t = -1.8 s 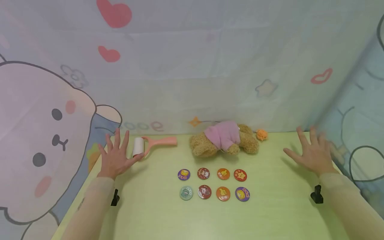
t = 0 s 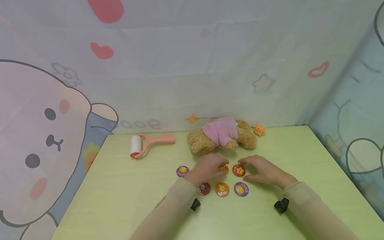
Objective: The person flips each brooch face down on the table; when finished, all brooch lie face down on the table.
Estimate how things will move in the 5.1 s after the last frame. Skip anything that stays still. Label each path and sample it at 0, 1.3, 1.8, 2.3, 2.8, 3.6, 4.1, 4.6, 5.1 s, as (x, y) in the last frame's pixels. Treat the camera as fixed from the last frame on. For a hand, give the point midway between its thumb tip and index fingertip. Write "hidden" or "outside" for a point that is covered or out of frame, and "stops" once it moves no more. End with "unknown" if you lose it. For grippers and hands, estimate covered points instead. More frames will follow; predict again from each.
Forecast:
red brooch with yellow star: (239, 171) (239, 171) (239, 171) (239, 169) (239, 167) (241, 163) stops
left hand: (224, 164) (231, 168) (232, 168) (233, 168) (234, 166) (234, 162) stops
right hand: (237, 166) (236, 167) (236, 168) (236, 167) (237, 166) (238, 161) stops

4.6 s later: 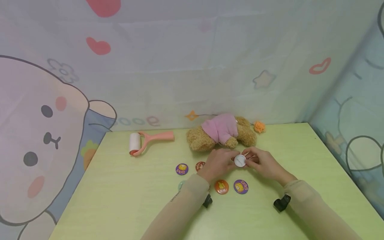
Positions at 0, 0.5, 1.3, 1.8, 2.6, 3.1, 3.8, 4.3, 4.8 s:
left hand: (235, 159) (234, 161) (233, 162) (233, 163) (232, 163) (232, 163) (230, 163) (223, 163) (217, 164)
right hand: (239, 156) (238, 158) (237, 161) (237, 162) (237, 163) (236, 163) (234, 161) (227, 161) (223, 163)

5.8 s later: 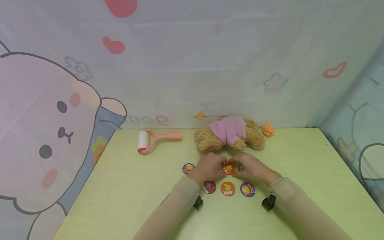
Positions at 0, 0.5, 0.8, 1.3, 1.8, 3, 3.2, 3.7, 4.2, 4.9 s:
orange brooch with yellow figure: (229, 169) (228, 169) (228, 168) (229, 167) (229, 165) (228, 161) (228, 160) (228, 160) (228, 161) (227, 164)
left hand: (223, 166) (223, 166) (223, 166) (224, 165) (225, 164) (223, 159) (223, 157) (224, 157) (223, 159) (221, 163)
right hand: (226, 166) (225, 165) (225, 164) (225, 164) (226, 163) (227, 158) (227, 156) (227, 156) (226, 159) (225, 162)

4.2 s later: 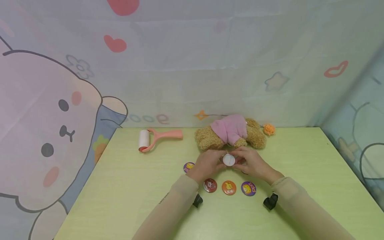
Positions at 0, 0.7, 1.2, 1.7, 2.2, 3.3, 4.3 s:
left hand: (223, 158) (222, 162) (222, 164) (222, 165) (222, 166) (223, 166) (215, 162)

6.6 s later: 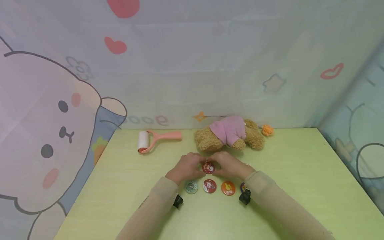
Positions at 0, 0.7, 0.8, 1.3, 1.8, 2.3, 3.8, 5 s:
dark red cartoon brooch: (208, 168) (208, 168) (208, 167) (209, 166) (208, 166) (208, 165) (207, 162) (208, 160)
left hand: (204, 165) (205, 165) (205, 165) (206, 164) (206, 163) (206, 162) (205, 160) (205, 157)
right hand: (207, 164) (206, 164) (206, 164) (206, 164) (207, 163) (207, 163) (208, 159) (208, 154)

